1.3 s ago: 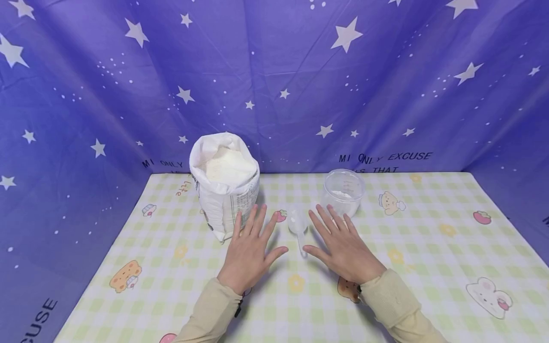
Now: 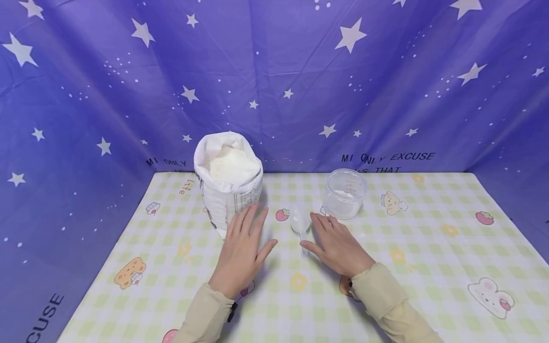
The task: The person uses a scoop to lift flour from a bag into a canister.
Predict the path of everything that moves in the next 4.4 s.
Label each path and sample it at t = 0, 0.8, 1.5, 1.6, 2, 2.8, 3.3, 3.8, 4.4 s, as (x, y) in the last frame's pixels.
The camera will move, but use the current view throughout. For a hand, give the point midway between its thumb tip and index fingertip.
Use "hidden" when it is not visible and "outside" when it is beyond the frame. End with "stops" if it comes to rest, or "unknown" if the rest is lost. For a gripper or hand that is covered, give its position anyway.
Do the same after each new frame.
translucent plastic scoop: (300, 226) (300, 226) (300, 225) (299, 225) (299, 224) (297, 223) (297, 221) (296, 218) (298, 214)
left hand: (278, 225) (250, 220) (224, 209) (223, 207) (224, 202) stops
right hand: (314, 229) (313, 244) (313, 244) (314, 243) (316, 242) (320, 239) (321, 231) (320, 221) (328, 203)

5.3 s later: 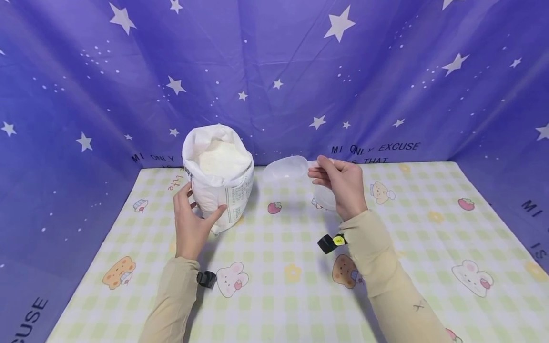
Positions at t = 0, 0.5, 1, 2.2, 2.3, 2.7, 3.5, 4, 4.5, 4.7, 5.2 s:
translucent plastic scoop: (292, 169) (282, 155) (272, 153) (249, 156) (247, 156) (241, 160) (226, 163) (225, 165) (232, 165) (234, 164) (237, 160)
right hand: (323, 160) (314, 146) (300, 142) (269, 143) (267, 143) (259, 147) (242, 156) (240, 157) (252, 153) (255, 153) (262, 152)

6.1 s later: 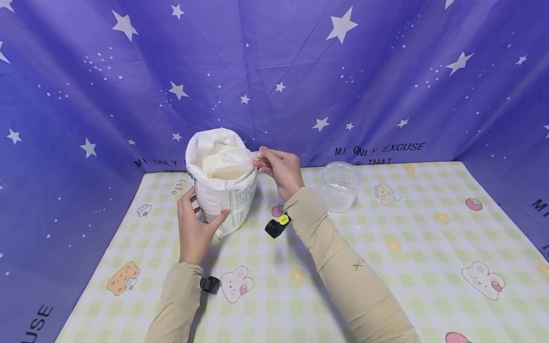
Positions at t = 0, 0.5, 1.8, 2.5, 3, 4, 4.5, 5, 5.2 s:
translucent plastic scoop: (238, 159) (242, 156) (296, 159) (326, 160) (342, 161) (366, 167) (364, 172) stops
right hand: (265, 150) (271, 148) (330, 153) (363, 156) (379, 158) (403, 159) (401, 161) (396, 158) (394, 157)

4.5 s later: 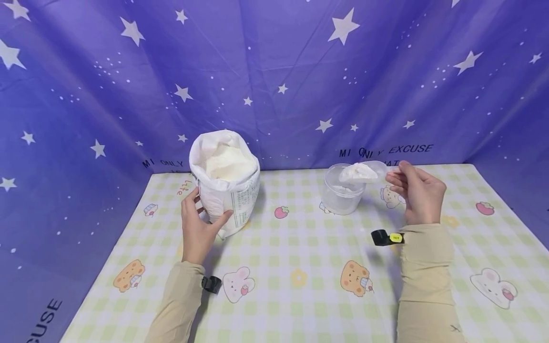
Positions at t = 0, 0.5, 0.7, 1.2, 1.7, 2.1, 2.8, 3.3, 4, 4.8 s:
translucent plastic scoop: (368, 173) (365, 173) (365, 174) (363, 174) (361, 175) (364, 173) (365, 172) (369, 166) (350, 151) (306, 147)
right hand: (406, 163) (400, 160) (398, 159) (393, 157) (392, 156) (392, 155) (393, 155) (400, 152) (386, 138) (337, 133)

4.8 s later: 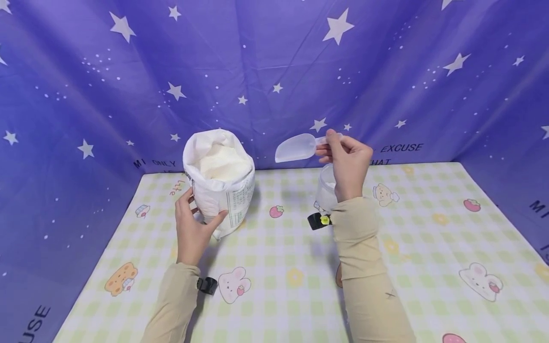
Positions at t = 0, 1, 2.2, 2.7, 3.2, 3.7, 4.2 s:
translucent plastic scoop: (301, 147) (266, 150) (245, 155) (234, 160) (222, 167) (220, 168) (225, 167)
right hand: (332, 133) (292, 135) (266, 141) (250, 144) (236, 154) (235, 155) (242, 153)

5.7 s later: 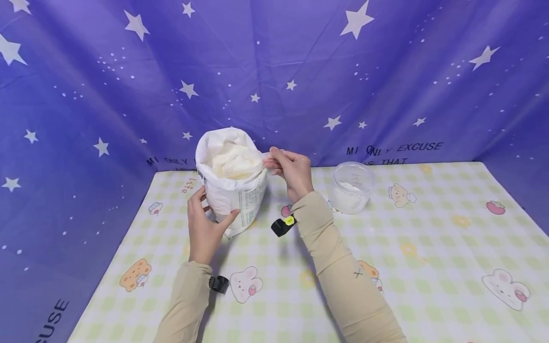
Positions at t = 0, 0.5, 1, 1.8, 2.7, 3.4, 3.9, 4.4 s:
translucent plastic scoop: (250, 162) (252, 159) (260, 156) (289, 152) (322, 152) (339, 153) (350, 155) (367, 157)
right hand: (275, 151) (280, 148) (288, 146) (321, 144) (359, 145) (379, 148) (389, 150) (407, 151)

